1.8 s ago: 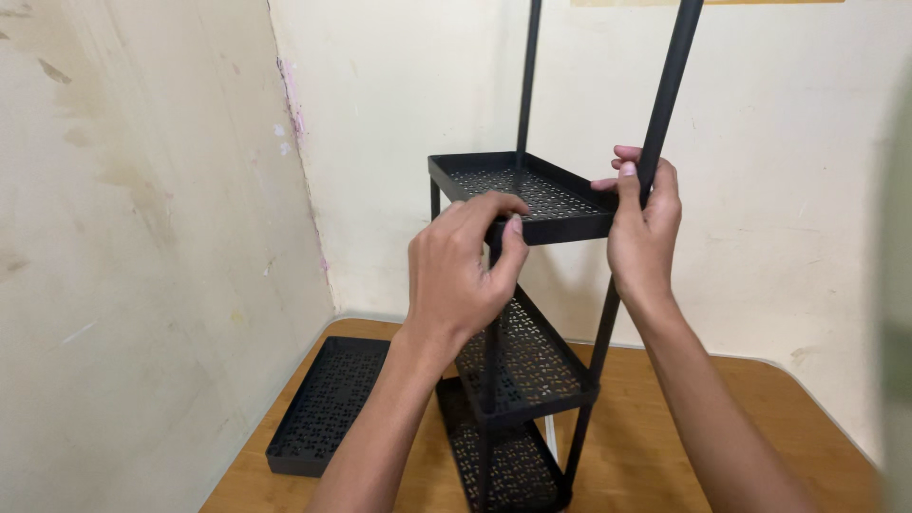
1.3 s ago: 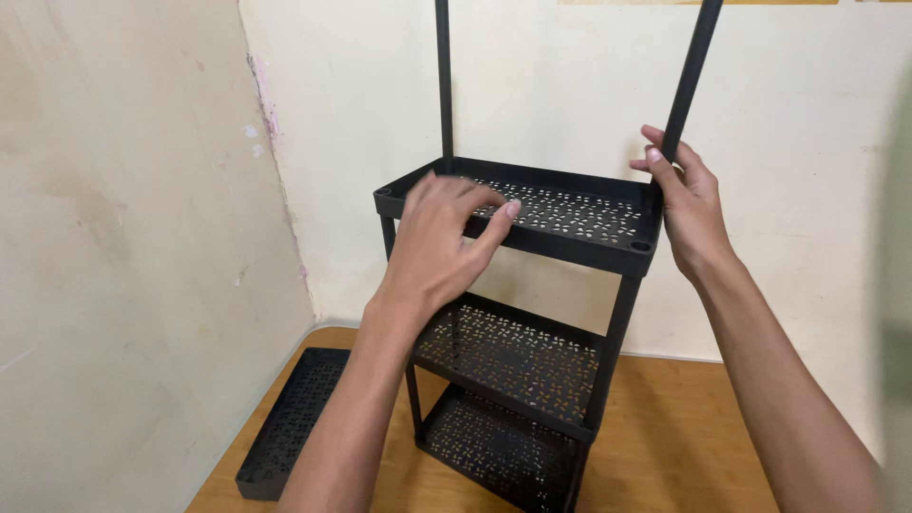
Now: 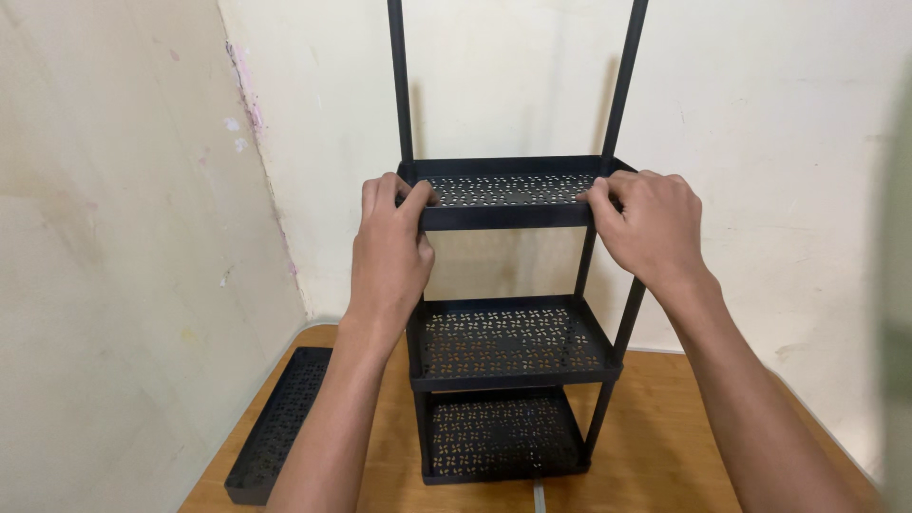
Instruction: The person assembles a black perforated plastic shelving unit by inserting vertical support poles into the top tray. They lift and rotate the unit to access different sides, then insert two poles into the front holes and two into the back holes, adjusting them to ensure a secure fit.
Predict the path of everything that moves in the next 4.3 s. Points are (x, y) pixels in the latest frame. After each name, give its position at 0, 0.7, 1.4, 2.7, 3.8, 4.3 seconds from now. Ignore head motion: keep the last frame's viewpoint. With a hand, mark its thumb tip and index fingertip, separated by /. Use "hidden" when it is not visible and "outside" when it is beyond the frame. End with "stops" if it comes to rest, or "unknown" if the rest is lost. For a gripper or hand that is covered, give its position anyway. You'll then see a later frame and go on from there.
black plastic shelving unit: (510, 316) (479, 323) (482, 318) (507, 322) (509, 328) (510, 329)
black support pole: hidden hidden (322, 460) (346, 413) (245, 110) (284, 97)
left hand: (410, 229)/(427, 202) (365, 240)/(383, 211) (374, 283)/(342, 191) (350, 425)/(341, 419) (318, 144)/(301, 106) (355, 149)/(326, 116)
right hand: (600, 180)/(592, 206) (559, 183)/(572, 225) (515, 243)/(517, 211) (361, 458)/(352, 413) (457, 175)/(482, 169) (479, 195)/(487, 207)

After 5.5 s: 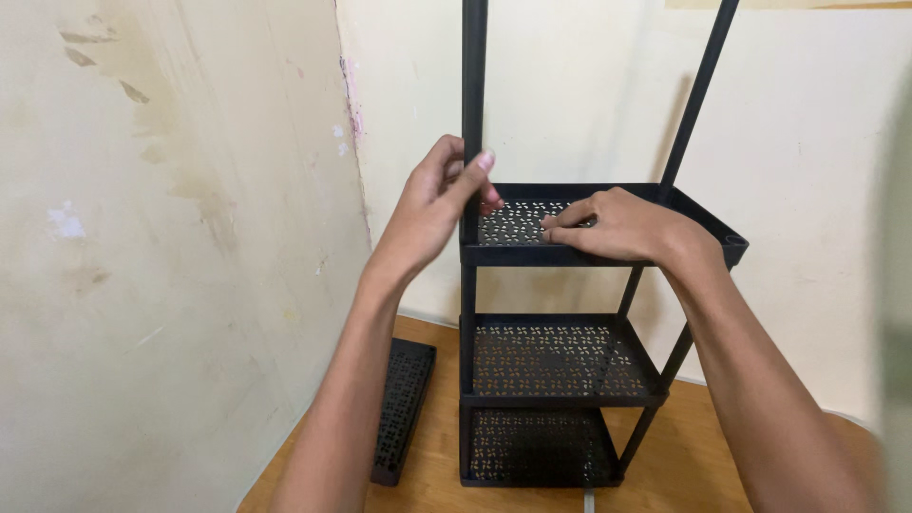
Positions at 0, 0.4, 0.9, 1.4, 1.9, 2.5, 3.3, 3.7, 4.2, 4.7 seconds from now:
black plastic shelving unit: (559, 339) (560, 338) (560, 336) (562, 335) (557, 333) (557, 327) (556, 322) (555, 323) (560, 300) (569, 278)
black support pole: (473, 100) (483, 93) (477, 97) (480, 98) (476, 97) (475, 117) (480, 123) (479, 117) (497, 64) (495, 31)
left hand: (490, 147)/(488, 158) (472, 80)/(484, 137) (491, 97)/(508, 141) (481, 91)/(476, 152) (487, 97)/(481, 155) (496, 101)/(507, 137) (499, 98)/(507, 144) (498, 97)/(507, 141) (501, 65)/(500, 119) (502, 47)/(504, 104)
right hand: (553, 240)/(562, 232) (547, 230)/(553, 217) (539, 230)/(553, 211) (541, 228)/(558, 212) (540, 227)/(560, 213) (539, 225)/(556, 208) (546, 269)/(561, 200) (672, 244)/(635, 211) (658, 217)/(634, 186) (629, 208)/(626, 157)

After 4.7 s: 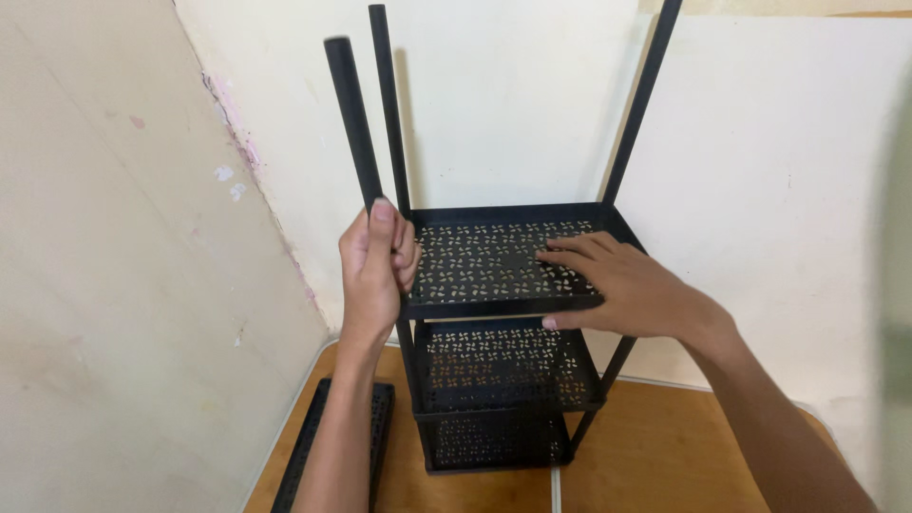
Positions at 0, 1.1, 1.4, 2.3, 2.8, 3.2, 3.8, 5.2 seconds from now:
black plastic shelving unit: (506, 339) (492, 324) (495, 331) (514, 285) (496, 294) (492, 317) stops
black support pole: (368, 178) (352, 204) (358, 189) (412, 135) (364, 155) (369, 185) (368, 176) (363, 194)
left hand: (376, 203)/(393, 249) (312, 159)/(380, 216) (313, 117)/(372, 183) (410, 48)/(411, 140) (364, 76)/(387, 153) (329, 112)/(355, 196) (368, 108)/(398, 182) (335, 141)/(361, 219)
right hand: (543, 329)/(540, 251) (541, 290)/(525, 257) (542, 314)/(524, 259) (594, 281)/(539, 232) (551, 307)/(507, 243) (542, 326)/(503, 258) (525, 322)/(506, 253) (516, 320)/(505, 255)

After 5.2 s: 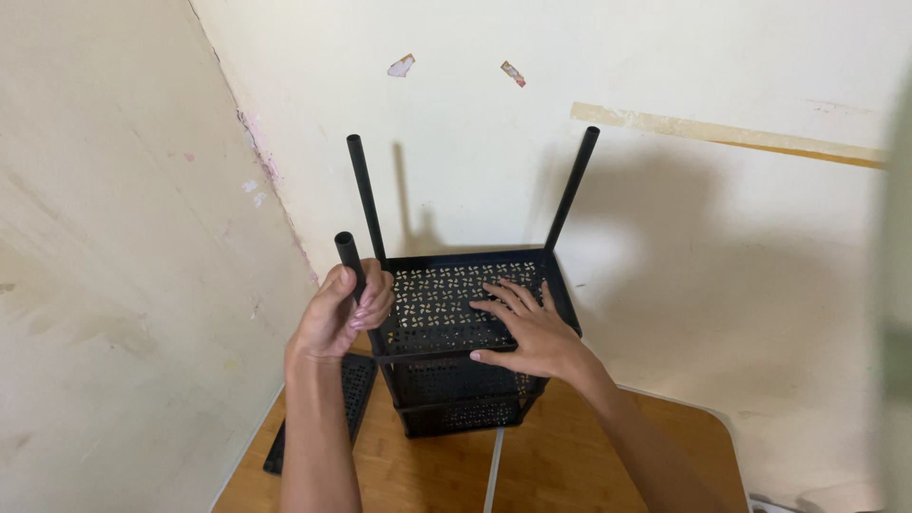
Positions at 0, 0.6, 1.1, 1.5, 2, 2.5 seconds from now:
black plastic shelving unit: (459, 353) (468, 350) (461, 348) (466, 344) (467, 344) (473, 339)
black support pole: (361, 294) (373, 283) (365, 287) (372, 273) stops
left hand: (343, 267)/(359, 303) (375, 251)/(395, 288) (350, 267)/(368, 303) (379, 243)/(394, 278) (362, 246)/(376, 278) (366, 221)/(384, 252)
right hand: (473, 360)/(474, 303) (472, 355)/(477, 303) (473, 356)/(475, 300) (476, 350)/(481, 299) (476, 351)/(481, 296) (475, 340)/(484, 295)

